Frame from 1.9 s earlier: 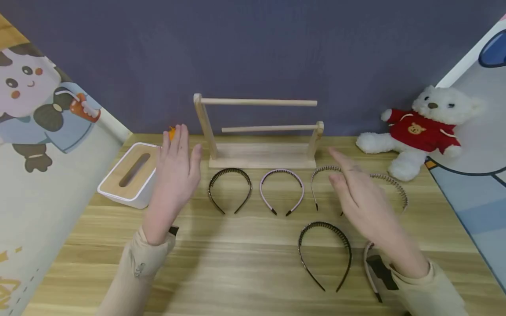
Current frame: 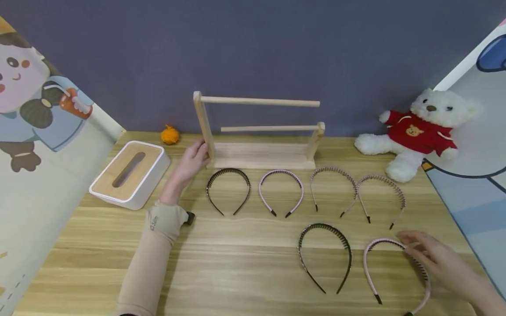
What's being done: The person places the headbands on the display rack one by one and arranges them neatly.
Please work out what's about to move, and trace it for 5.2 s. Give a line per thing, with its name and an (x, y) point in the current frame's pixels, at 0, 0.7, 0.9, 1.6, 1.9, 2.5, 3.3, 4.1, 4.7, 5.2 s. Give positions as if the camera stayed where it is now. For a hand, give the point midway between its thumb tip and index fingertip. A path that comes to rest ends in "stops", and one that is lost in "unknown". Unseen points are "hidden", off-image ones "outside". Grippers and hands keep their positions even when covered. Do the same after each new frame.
pink toothed headband: (387, 241) (384, 241) (385, 242) (387, 228) (393, 225) (385, 214) (389, 190) (380, 170) (365, 140) (354, 114)
right hand: (406, 243) (407, 253) (405, 251) (410, 241) (415, 234) (418, 227) (416, 210) (398, 191) (381, 166) (367, 140)

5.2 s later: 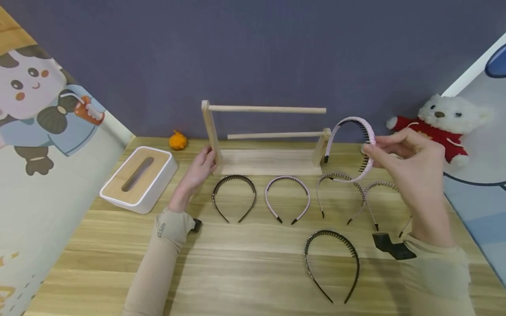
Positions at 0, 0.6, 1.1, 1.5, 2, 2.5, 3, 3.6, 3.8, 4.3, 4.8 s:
pink toothed headband: (360, 120) (347, 97) (333, 93) (321, 89) (303, 88) (286, 90) (271, 90) (254, 90) (247, 88) (229, 90) (218, 95)
right hand: (374, 146) (360, 122) (346, 118) (333, 114) (312, 112) (293, 112) (276, 111) (256, 109) (249, 108) (228, 106) (215, 111)

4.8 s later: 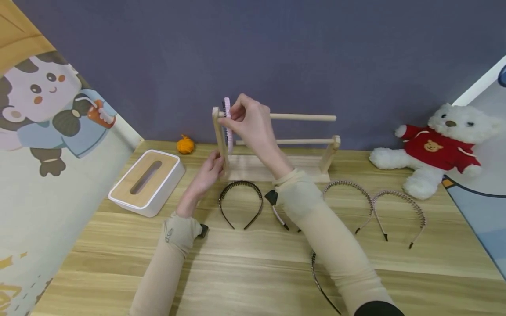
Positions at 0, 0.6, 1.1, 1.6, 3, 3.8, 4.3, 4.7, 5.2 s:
black rhinestone headband: (314, 257) (314, 257) (314, 257) (314, 257) (314, 257) (314, 257) (314, 257) (314, 257) (332, 240)
right hand: (226, 117) (224, 118) (226, 116) (240, 118) (334, 200) (357, 241) (358, 248) (355, 251) (354, 254)

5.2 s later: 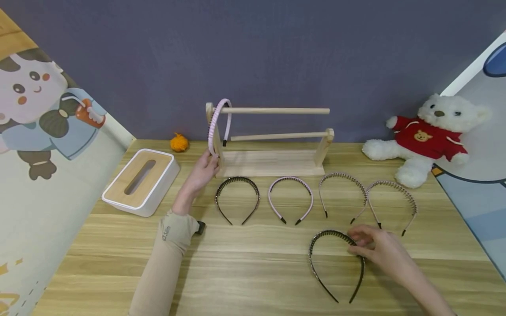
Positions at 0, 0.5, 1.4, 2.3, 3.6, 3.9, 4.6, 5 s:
black rhinestone headband: (334, 232) (334, 233) (336, 234) (335, 221) (345, 175) (346, 171) (349, 151) (350, 142)
right hand: (350, 245) (352, 247) (354, 248) (358, 239) (373, 205) (371, 197) (368, 181) (369, 175)

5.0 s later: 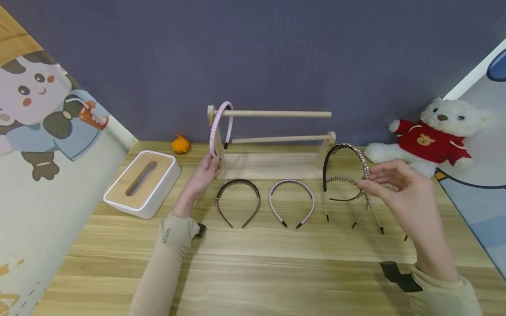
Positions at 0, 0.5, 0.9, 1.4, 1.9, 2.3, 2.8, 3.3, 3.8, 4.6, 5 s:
black rhinestone headband: (350, 146) (353, 136) (352, 130) (353, 120) (353, 111) (349, 104) (335, 100) (314, 95) (289, 93) (258, 96) (246, 101)
right hand: (370, 179) (369, 169) (368, 163) (367, 153) (363, 144) (359, 137) (346, 132) (324, 129) (298, 127) (264, 127) (251, 130)

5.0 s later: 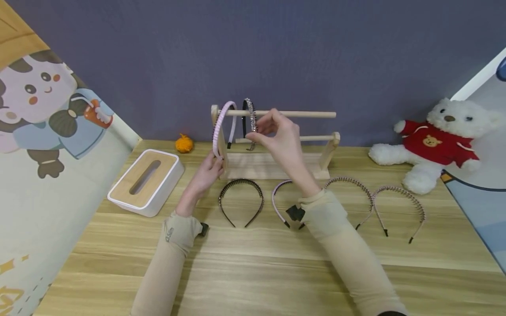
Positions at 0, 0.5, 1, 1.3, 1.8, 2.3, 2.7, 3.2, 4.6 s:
right hand: (254, 130) (248, 133) (247, 133) (246, 134) (250, 133) (277, 138) (307, 144) (348, 156) (427, 197)

